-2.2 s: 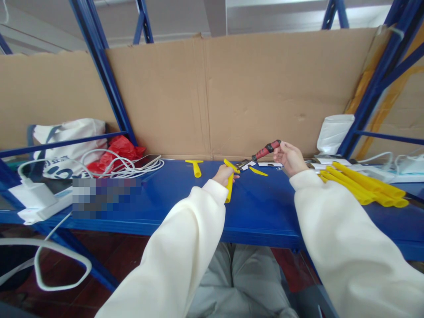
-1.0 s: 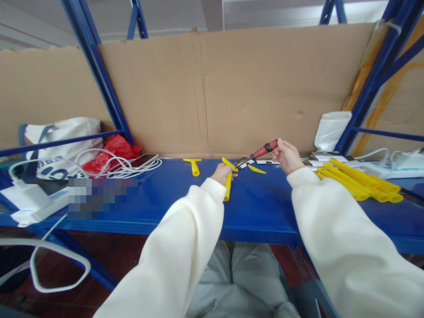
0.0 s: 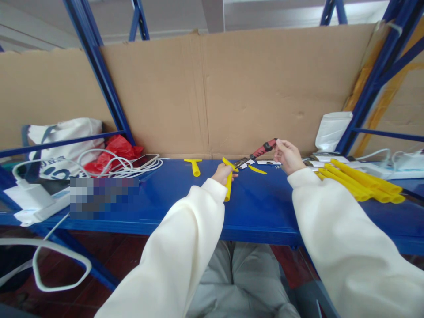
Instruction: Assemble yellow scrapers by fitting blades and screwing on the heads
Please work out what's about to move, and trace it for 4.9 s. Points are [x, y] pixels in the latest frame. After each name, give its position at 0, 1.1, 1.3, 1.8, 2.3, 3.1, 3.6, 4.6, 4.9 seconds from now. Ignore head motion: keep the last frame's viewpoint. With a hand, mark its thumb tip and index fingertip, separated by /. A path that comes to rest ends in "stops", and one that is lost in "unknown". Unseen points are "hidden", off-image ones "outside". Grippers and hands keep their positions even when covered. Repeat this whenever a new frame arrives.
yellow T-shaped scraper: [229, 178] [229, 179] [229, 179] [230, 179] [230, 179] [232, 176] [234, 176] [236, 177] [239, 176]
red and black screwdriver: [261, 151] [263, 153] [264, 155] [266, 155] [268, 156] [246, 172] [248, 175] stops
left hand: [236, 168]/[235, 165] [234, 170]/[235, 165] [234, 170]/[235, 165] [235, 170]/[236, 165] [234, 169]/[235, 164] [236, 168]/[235, 159] [238, 171]/[247, 166] [242, 171]/[251, 167] [244, 170]/[252, 167]
right hand: [273, 138]/[277, 144] [272, 138]/[277, 145] [272, 140]/[277, 145] [276, 143]/[279, 146] [280, 143]/[283, 147] [251, 171]/[253, 172] [282, 167]/[278, 162] [272, 171]/[274, 172] [256, 161]/[257, 163]

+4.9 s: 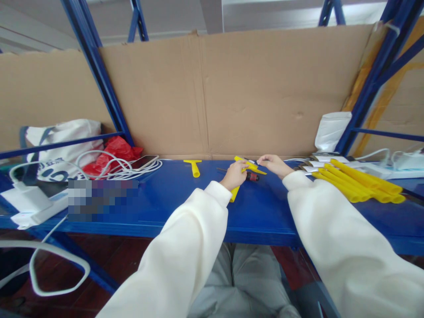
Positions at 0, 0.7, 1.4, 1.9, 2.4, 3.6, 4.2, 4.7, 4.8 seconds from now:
yellow T-shaped scraper: [239, 177] [241, 176] [240, 174] [243, 167] [236, 173] stops
left hand: [244, 171]/[252, 168] [247, 171]/[256, 166] [244, 168]/[253, 163] [240, 178]/[252, 161] [241, 175]/[241, 156] stops
right hand: [256, 162]/[258, 163] [252, 164]/[255, 164] [253, 163]/[254, 166] [253, 159]/[254, 163] [283, 168]/[278, 163] [280, 170]/[280, 172] stops

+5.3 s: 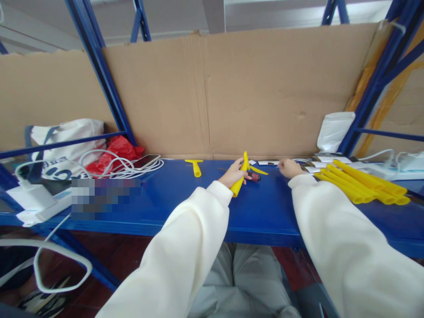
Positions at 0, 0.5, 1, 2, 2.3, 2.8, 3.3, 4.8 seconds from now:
red and black screwdriver: [252, 177] [252, 177] [252, 177] [253, 162] [272, 155] [276, 149] [275, 149] [271, 146]
left hand: [249, 176]/[247, 157] [255, 178]/[258, 162] [255, 179]/[259, 162] [237, 167]/[229, 157] [241, 171]/[235, 160] [244, 174]/[243, 164] stops
right hand: [281, 167]/[277, 169] [256, 161]/[255, 162] [255, 160]/[256, 160] [258, 155]/[263, 160] [281, 137]/[279, 144] [291, 132]/[291, 143] [290, 134]/[291, 144] [286, 132]/[287, 142]

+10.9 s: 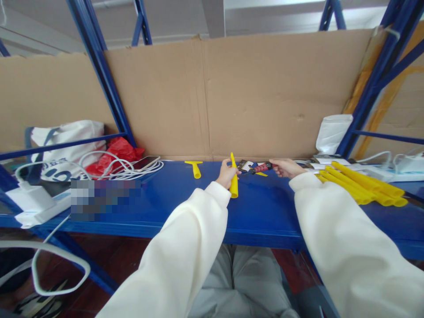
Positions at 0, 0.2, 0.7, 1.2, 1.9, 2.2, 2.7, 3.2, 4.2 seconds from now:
red and black screwdriver: [262, 168] [252, 173] [246, 176] [246, 176] [242, 176] stops
scraper blade in black and white sleeve: [246, 165] [246, 165] [246, 165] [246, 165] [246, 165] [240, 164] [242, 162] [247, 156] [255, 160]
left hand: [240, 173]/[233, 158] [238, 172]/[237, 160] [241, 173]/[234, 160] [242, 173]/[238, 163] [238, 170]/[233, 162] [233, 167]/[227, 159] stops
right hand: [266, 160]/[273, 164] [258, 170]/[265, 173] [252, 177]/[253, 178] [257, 175]/[252, 173] [252, 167]/[252, 166] [239, 169]/[243, 168] [248, 161]/[245, 161] [263, 154]/[257, 155] [261, 159]/[263, 163]

